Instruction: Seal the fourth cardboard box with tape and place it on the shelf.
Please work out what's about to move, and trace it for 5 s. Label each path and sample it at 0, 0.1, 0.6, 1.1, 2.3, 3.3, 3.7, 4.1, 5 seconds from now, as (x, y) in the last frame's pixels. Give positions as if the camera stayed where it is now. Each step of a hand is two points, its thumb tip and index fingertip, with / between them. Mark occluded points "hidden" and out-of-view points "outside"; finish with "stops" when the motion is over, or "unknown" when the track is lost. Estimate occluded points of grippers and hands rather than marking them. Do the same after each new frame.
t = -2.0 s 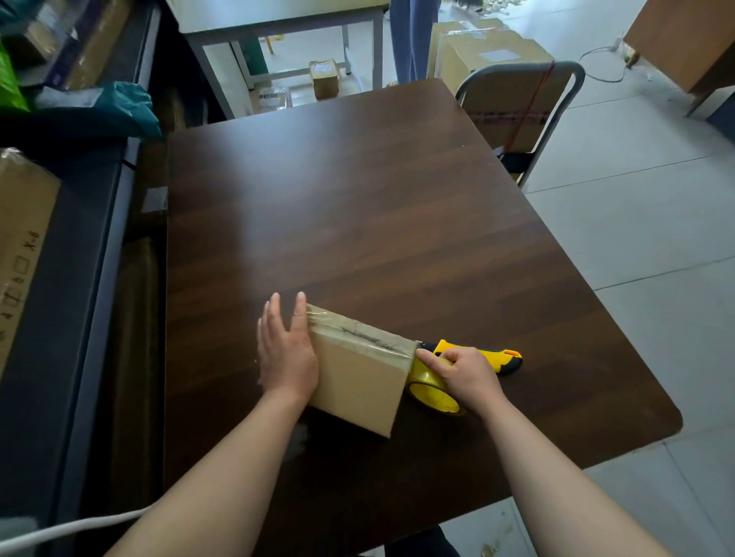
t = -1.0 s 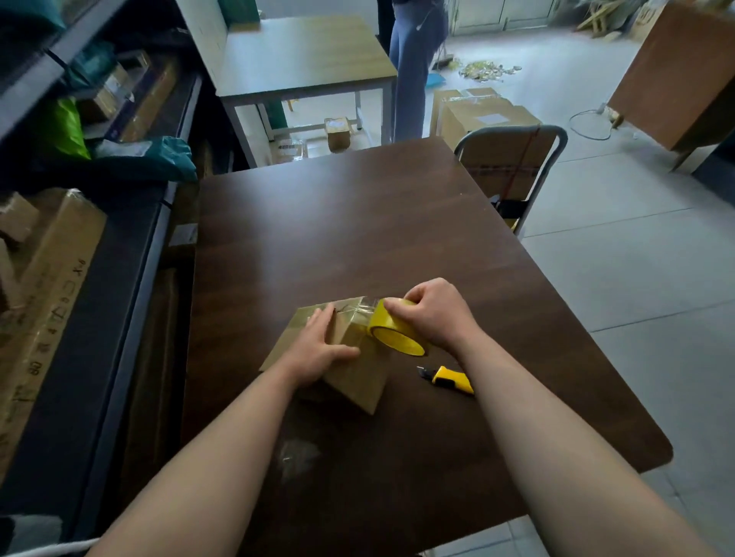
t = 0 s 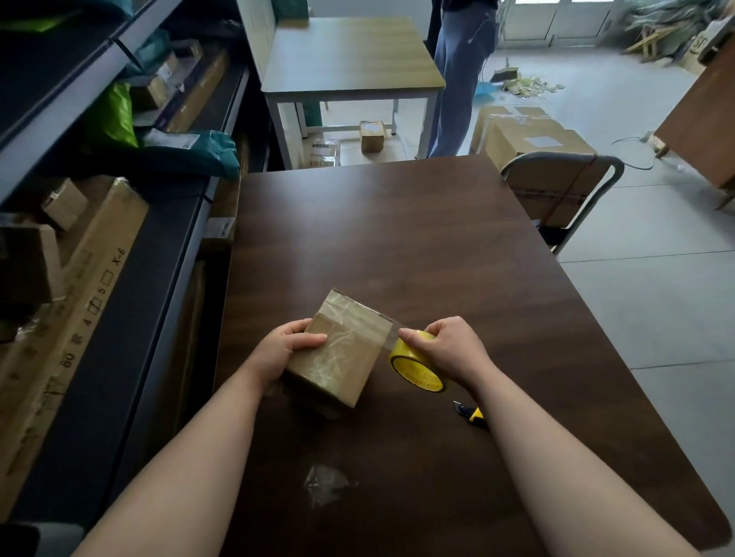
small cardboard box with white label: (340, 351) (337, 351) (327, 341) (363, 361) (354, 369) (333, 366) (333, 357) (330, 358) (318, 325)
yellow tape roll: (418, 363) (414, 364) (379, 354) (432, 357) (458, 390) (415, 391) (413, 395) (413, 382) (384, 344)
left hand: (325, 342)/(333, 330) (323, 341)/(331, 329) (332, 334)/(290, 290) (349, 347)/(306, 318) (319, 358)/(307, 339) (294, 350)/(268, 343) (393, 404)/(337, 346) (373, 385)/(331, 339) (304, 318)/(290, 307)
right hand: (398, 327)/(420, 349) (395, 329)/(418, 353) (367, 316)/(393, 348) (416, 315)/(446, 350) (437, 351)/(460, 379) (399, 354)/(430, 380) (401, 354)/(421, 386) (405, 349)/(434, 382) (369, 308)/(392, 337)

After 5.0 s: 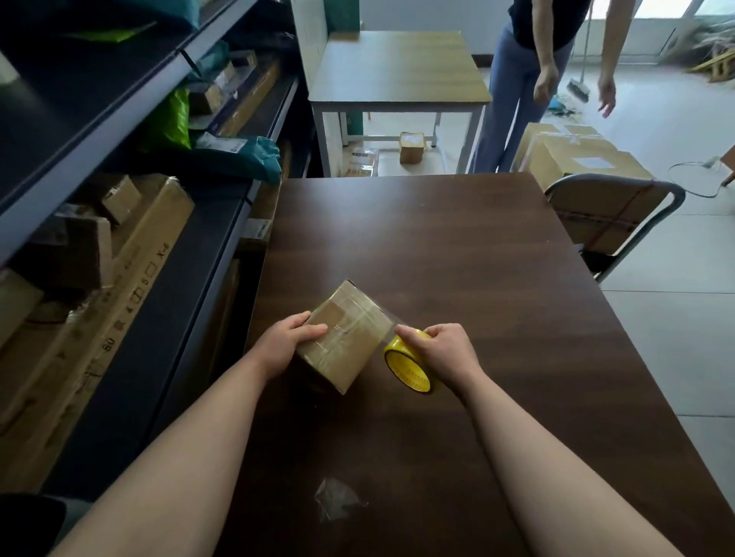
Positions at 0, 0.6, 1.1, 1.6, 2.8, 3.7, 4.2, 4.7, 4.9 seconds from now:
small cardboard box with white label: (343, 335) (329, 328) (334, 328) (382, 385) (370, 385) (358, 373) (357, 362) (357, 369) (362, 382)
yellow tape roll: (409, 363) (382, 355) (382, 343) (454, 388) (466, 413) (421, 430) (426, 480) (425, 486) (427, 488)
left hand: (331, 328)/(318, 315) (311, 315)/(296, 294) (342, 346)/(294, 277) (362, 372)/(331, 338) (328, 366)/(331, 351) (337, 354)/(301, 330) (367, 381)/(342, 347) (359, 406)/(336, 390) (414, 454)/(389, 454)
right hand: (396, 324)/(418, 356) (371, 320)/(401, 347) (371, 314)/(389, 346) (438, 350)/(471, 381) (445, 378)/(467, 394) (416, 390)/(442, 424) (430, 453)/(442, 494) (442, 465)/(437, 496) (438, 468)/(433, 495)

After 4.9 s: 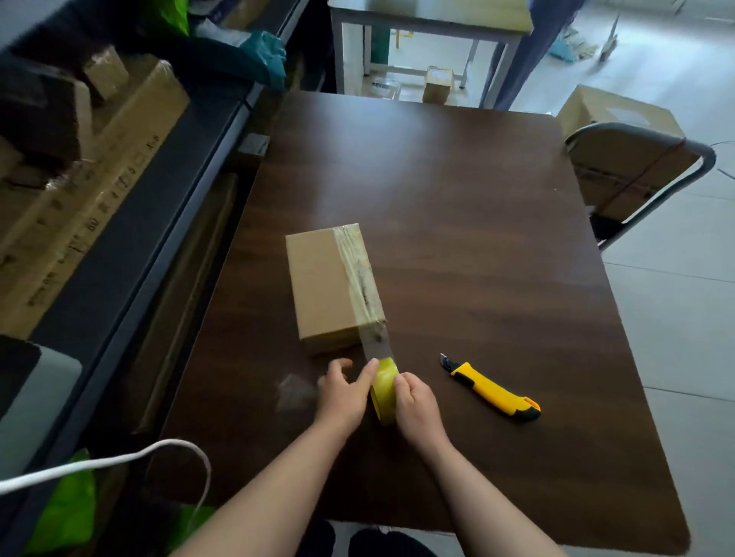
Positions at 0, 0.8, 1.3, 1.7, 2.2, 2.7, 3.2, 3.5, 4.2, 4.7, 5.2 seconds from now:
small cardboard box with white label: (334, 286) (334, 286) (334, 286) (334, 286) (343, 296) (349, 289) (338, 301) (337, 295) (370, 324) (380, 344) (376, 334)
yellow tape roll: (384, 390) (387, 391) (382, 388) (378, 389) (350, 401) (338, 345) (248, 313) (237, 350) (257, 322) stops
yellow and black utility knife: (493, 390) (454, 338) (433, 353) (482, 362) stops
left hand: (376, 359)/(354, 360) (379, 351)/(375, 355) (377, 348)/(375, 354) (373, 348)/(369, 352) (354, 357)/(349, 369) (337, 309)/(326, 311) (249, 303)/(236, 273) (263, 344)/(270, 334) (343, 306)/(330, 260) (338, 292)/(336, 305) (334, 290)/(335, 302)
right hand: (397, 375)/(388, 396) (450, 347)/(439, 340) (424, 350)/(439, 355) (414, 332)/(416, 304) (369, 326)/(370, 294) (351, 302)/(334, 316) (381, 291)/(385, 281) (377, 321)/(381, 313) (424, 325)/(410, 323) (359, 259)/(379, 245) (375, 270)/(393, 253)

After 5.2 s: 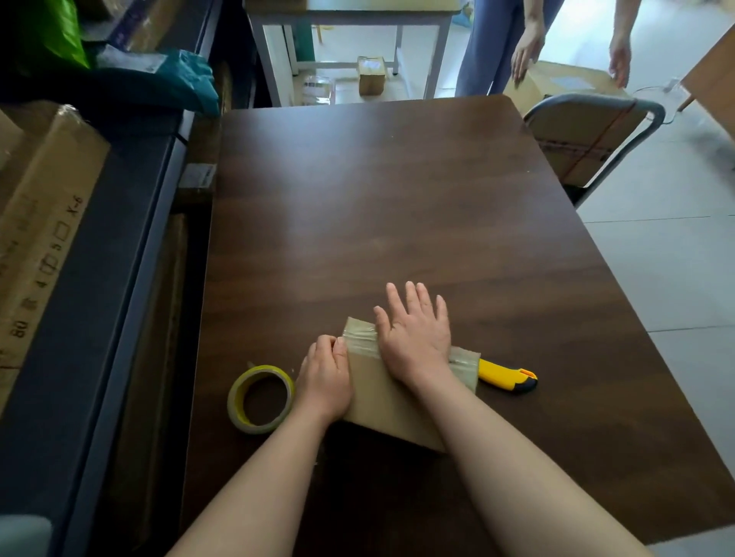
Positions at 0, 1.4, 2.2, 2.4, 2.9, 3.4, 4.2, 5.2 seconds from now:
small cardboard box with white label: (402, 385) (404, 397) (402, 376) (398, 392) (400, 380) (394, 391) (403, 401) (381, 511)
left hand: (340, 340)/(342, 352) (350, 314)/(360, 323) (315, 342)/(328, 354) (325, 383)/(323, 383) (366, 367)/(315, 347) (342, 372)/(318, 340) (330, 379)/(305, 366) (310, 522)/(269, 505)
right hand: (380, 308)/(393, 282) (461, 325)/(439, 322) (485, 340)/(486, 373) (478, 389)/(470, 405) (404, 356)/(443, 330) (423, 361)/(442, 325) (444, 375)/(471, 339) (403, 389)/(376, 385)

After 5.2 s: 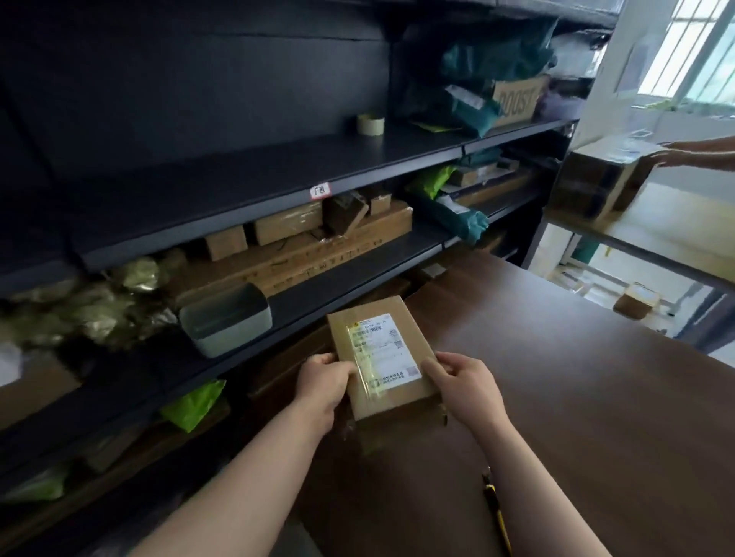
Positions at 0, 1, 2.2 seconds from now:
small cardboard box with white label: (382, 365) outside outside
right hand: (428, 355)/(419, 352) outside outside

